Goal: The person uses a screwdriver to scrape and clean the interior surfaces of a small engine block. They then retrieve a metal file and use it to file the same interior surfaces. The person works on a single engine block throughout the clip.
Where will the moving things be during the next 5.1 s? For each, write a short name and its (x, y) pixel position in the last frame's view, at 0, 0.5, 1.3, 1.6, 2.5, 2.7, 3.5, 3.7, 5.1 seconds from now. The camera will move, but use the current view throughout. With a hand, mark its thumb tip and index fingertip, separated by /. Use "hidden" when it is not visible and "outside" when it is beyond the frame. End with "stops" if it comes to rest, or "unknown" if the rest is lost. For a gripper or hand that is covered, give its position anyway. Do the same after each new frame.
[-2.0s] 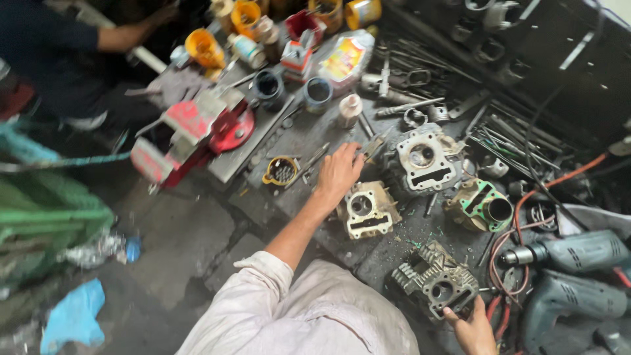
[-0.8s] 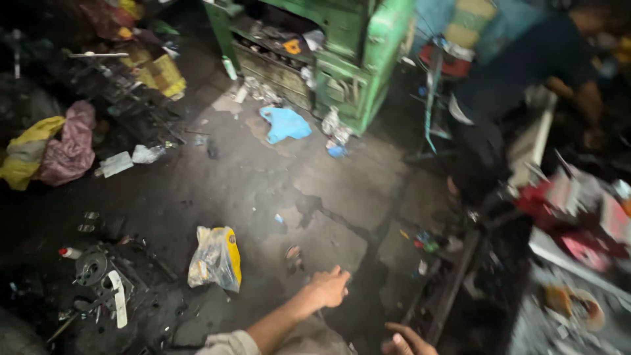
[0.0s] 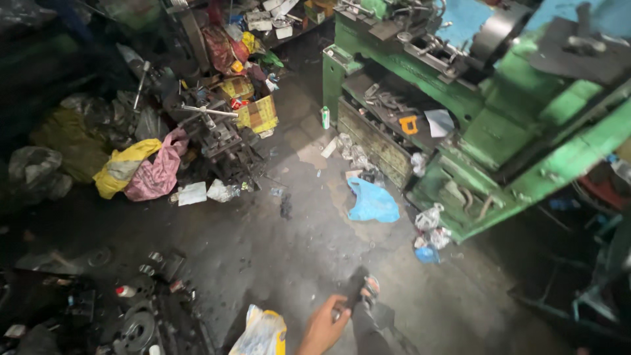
left hand: (350, 312)/(345, 298) (324, 206)/(319, 198) (265, 103)/(259, 99) (273, 71)/(270, 67) outside outside outside outside outside

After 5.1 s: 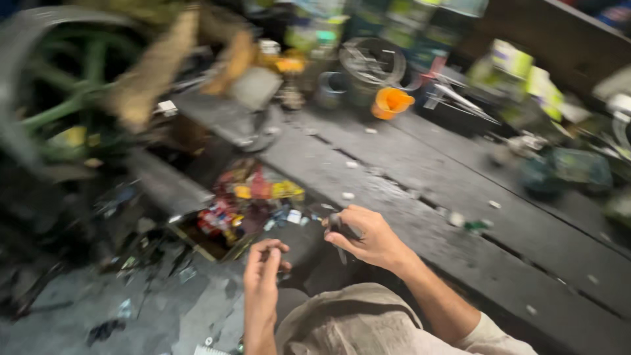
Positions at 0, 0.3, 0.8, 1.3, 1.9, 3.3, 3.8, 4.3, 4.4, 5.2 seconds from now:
metal file with dark loop handle: (337, 237) (209, 281) (95, 322) outside outside outside outside outside outside outside
left hand: (274, 252)/(277, 245) (199, 294)/(198, 278) outside outside outside outside outside outside outside outside
right hand: (328, 239)/(330, 226) (204, 291)/(198, 279) (97, 286)/(95, 285) outside outside outside outside outside outside outside

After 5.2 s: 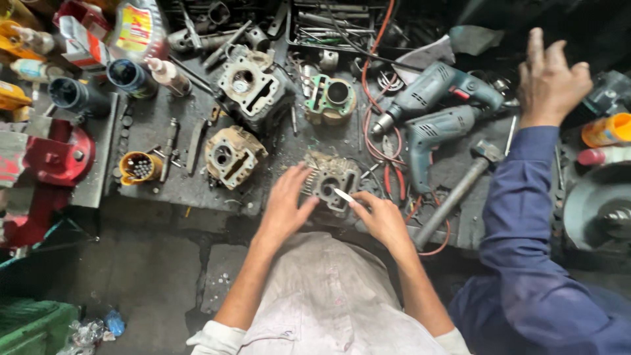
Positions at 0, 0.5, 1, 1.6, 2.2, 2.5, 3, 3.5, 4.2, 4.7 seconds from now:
small grey finned engine block: (330, 182) (337, 186) (330, 182) (331, 182) (333, 183) (336, 183) (341, 187) stops
metal file with dark loop handle: (357, 205) (373, 220) (378, 211) (370, 206) (385, 204) (396, 194) (391, 218) (398, 217) stops
left hand: (315, 202)/(308, 169) (323, 217)/(323, 159) (322, 209)/(330, 169) (325, 205)/(329, 154) (328, 203)/(334, 160) (332, 203)/(337, 163) (333, 204)/(338, 160) (333, 203)/(336, 155) (339, 209)/(338, 161) (342, 212)/(339, 160)
right hand: (351, 204)/(353, 196) (351, 215)/(355, 205) (363, 204)/(367, 203) (343, 195)/(354, 197) (350, 194)/(363, 196) (352, 195)/(368, 198) (365, 203)/(372, 201) (364, 202)/(371, 197) (356, 205)/(371, 208) (367, 208)/(373, 207)

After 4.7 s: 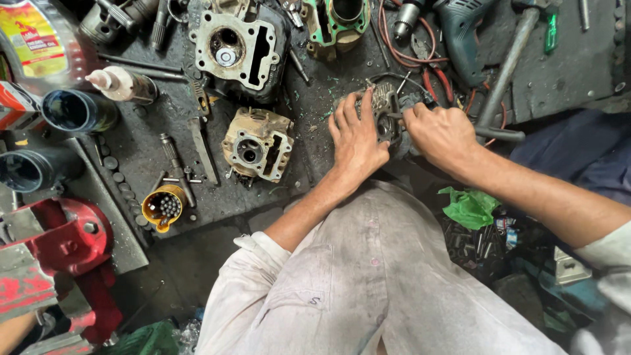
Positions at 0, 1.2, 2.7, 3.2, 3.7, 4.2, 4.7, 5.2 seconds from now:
metal file with dark loop handle: (454, 126) (459, 133) (456, 113) (452, 130) (441, 143) (440, 97) (442, 140) (445, 117)
left hand: (388, 144)/(366, 90) (387, 150)/(370, 92) (390, 150)/(372, 91) (386, 146)/(370, 87) (377, 145)/(358, 84) stops
right hand: (413, 128)/(419, 124) (401, 134)/(422, 131) (409, 124)/(428, 120) (403, 123)/(417, 120) (394, 135)/(405, 135) (392, 116)/(406, 103) (394, 127)/(402, 120) (394, 127)/(403, 118)

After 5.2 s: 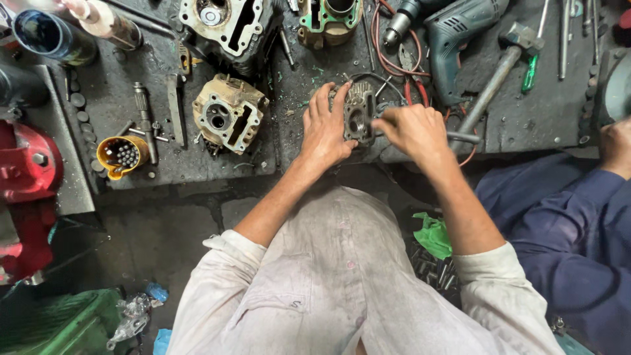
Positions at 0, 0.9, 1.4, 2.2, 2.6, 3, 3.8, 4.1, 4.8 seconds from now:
metal file with dark loop handle: (419, 132) (401, 154) (411, 148) (407, 152) (409, 144) (420, 135) (427, 125) stops

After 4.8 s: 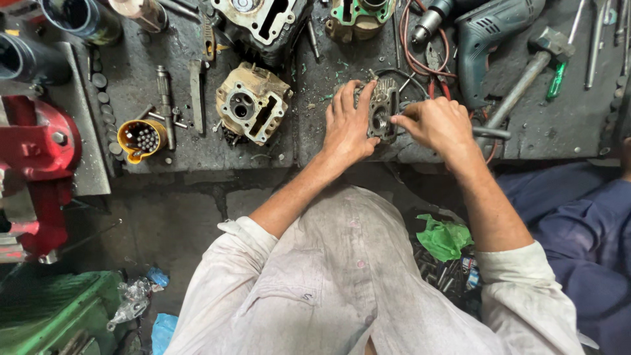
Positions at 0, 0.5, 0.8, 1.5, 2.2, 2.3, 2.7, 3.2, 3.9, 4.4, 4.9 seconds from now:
metal file with dark loop handle: (449, 127) (441, 139) (439, 143) (441, 138) (429, 145) (430, 146) (427, 125) (436, 145) (451, 122) (453, 119) (449, 114)
right hand: (392, 126)/(405, 119) (391, 123)/(404, 117) (390, 124)/(405, 122) (390, 121)/(402, 118) (389, 122)/(400, 121) (390, 118)/(401, 118) (409, 108)/(412, 106) (390, 121)/(402, 119) (392, 125)/(410, 123) (391, 127)/(414, 129) (391, 128)/(414, 124)

